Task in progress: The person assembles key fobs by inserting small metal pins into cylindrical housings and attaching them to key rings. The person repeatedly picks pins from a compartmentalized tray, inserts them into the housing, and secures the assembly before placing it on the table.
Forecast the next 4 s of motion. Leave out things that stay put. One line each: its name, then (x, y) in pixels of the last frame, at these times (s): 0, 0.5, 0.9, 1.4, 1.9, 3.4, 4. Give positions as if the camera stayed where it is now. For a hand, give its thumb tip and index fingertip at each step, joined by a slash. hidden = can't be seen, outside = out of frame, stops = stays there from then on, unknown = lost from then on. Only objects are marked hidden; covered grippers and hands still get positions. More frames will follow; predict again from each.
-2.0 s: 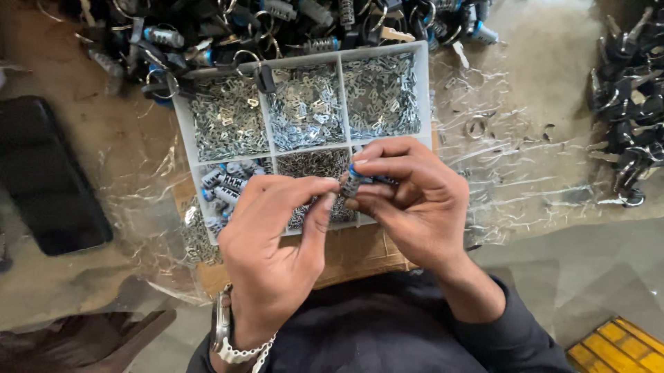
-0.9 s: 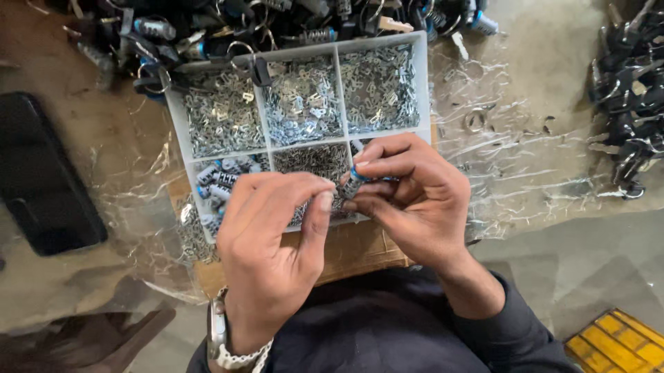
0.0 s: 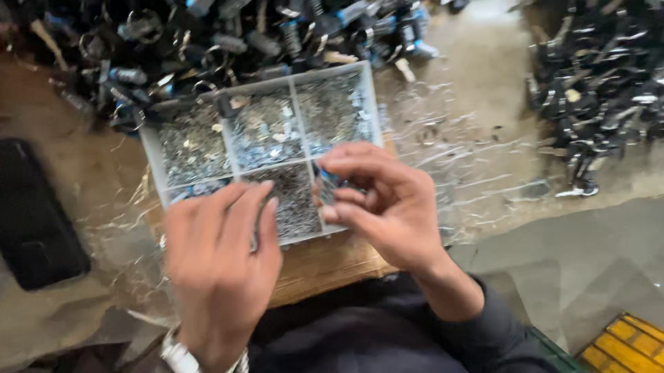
grey lock cylinder with blue cap: (328, 186) (443, 307) (425, 274) (473, 239) (448, 261) (320, 336) (352, 315)
pair of black-headed keys on a ring: hidden hidden hidden (434, 236) (413, 239) stops
right hand: (337, 215)/(338, 175) (434, 321)/(454, 299) (422, 289)/(436, 266) (465, 260)/(487, 234) (440, 283)/(460, 252) (321, 346)/(316, 326) (353, 329)/(352, 302)

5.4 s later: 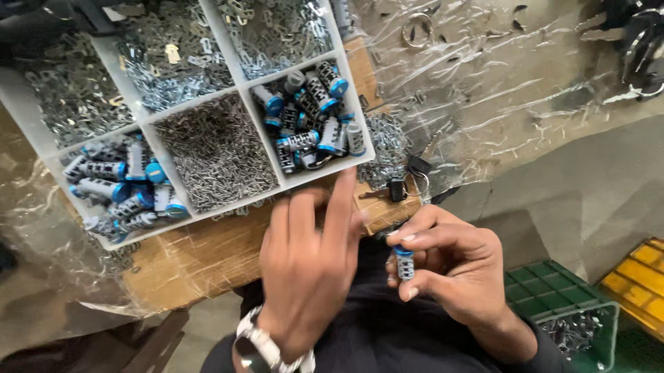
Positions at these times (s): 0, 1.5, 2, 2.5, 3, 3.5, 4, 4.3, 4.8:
grey lock cylinder with blue cap: (405, 263) (346, 266) (410, 272) (358, 257) (344, 260) (363, 269) (352, 266) (342, 265) (319, 282)
left hand: (359, 226)/(345, 183) (331, 295)/(337, 276) (349, 236)/(340, 202) (310, 259)/(302, 256) (318, 294)/(324, 278) (299, 246)/(270, 212) (306, 262)/(288, 226) (267, 282)/(257, 278) (310, 308)/(307, 294)
right hand: (401, 290)/(403, 247) (356, 292)/(352, 259) (403, 290)/(410, 250) (360, 278)/(358, 238) (348, 280)/(341, 248) (365, 291)/(359, 250) (357, 286)/(351, 250) (345, 282)/(338, 248) (339, 304)/(326, 274)

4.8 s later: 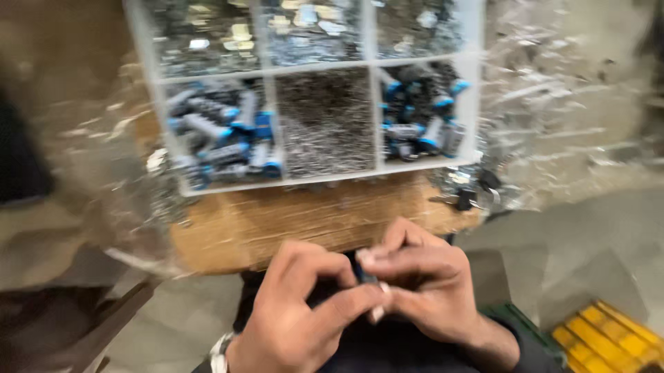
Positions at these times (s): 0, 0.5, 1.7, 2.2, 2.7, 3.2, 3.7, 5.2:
grey lock cylinder with blue cap: (366, 276) (372, 280) (395, 315) (457, 273) (420, 270) (407, 267) (408, 273) hidden
left hand: (360, 299)/(369, 283) (240, 257)/(210, 241) (395, 315)/(388, 294) (398, 235)/(410, 199) (342, 235)/(353, 223) (383, 268)/(383, 262) (404, 290)/(410, 283) (253, 231)/(260, 216)
right hand: (372, 302)/(368, 269) (374, 300)/(368, 262) (401, 322)/(404, 289) (454, 297)/(466, 260) (415, 287)/(428, 253) (405, 288)/(414, 252) (405, 294)/(415, 257) (398, 195)/(401, 152)

